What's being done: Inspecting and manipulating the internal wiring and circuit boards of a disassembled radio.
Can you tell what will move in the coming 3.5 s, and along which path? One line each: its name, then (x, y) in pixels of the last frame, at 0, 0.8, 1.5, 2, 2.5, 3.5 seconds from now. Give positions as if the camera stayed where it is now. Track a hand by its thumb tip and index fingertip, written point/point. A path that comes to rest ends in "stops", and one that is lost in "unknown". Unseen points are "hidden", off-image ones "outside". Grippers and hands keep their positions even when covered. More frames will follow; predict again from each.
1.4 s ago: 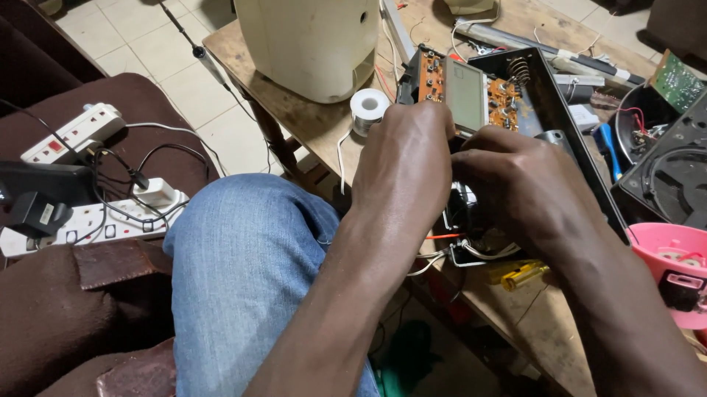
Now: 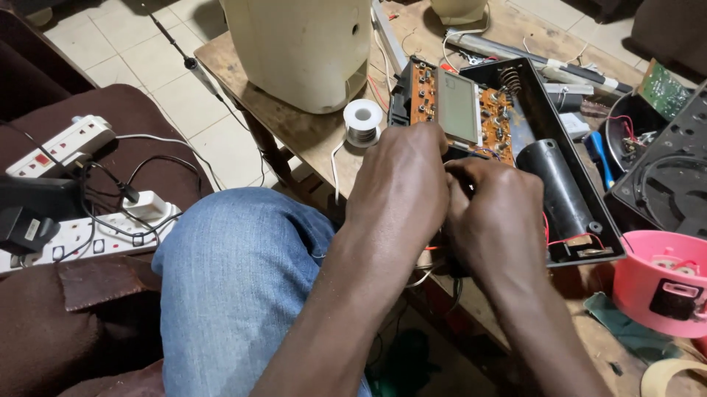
thin radio wires: (455, 152) (450, 160) (442, 168) (445, 185) (449, 184) (456, 178)
left hand: (428, 168)/(435, 169) (416, 168)/(441, 159) (409, 168)/(421, 173) (425, 177)/(422, 180) (414, 159)/(419, 164) (401, 190)/(426, 207)
right hand: (452, 182)/(442, 164) (471, 206)/(448, 178) (464, 195)/(443, 161) (449, 179)/(442, 172) (458, 187)/(444, 172) (514, 344)/(498, 338)

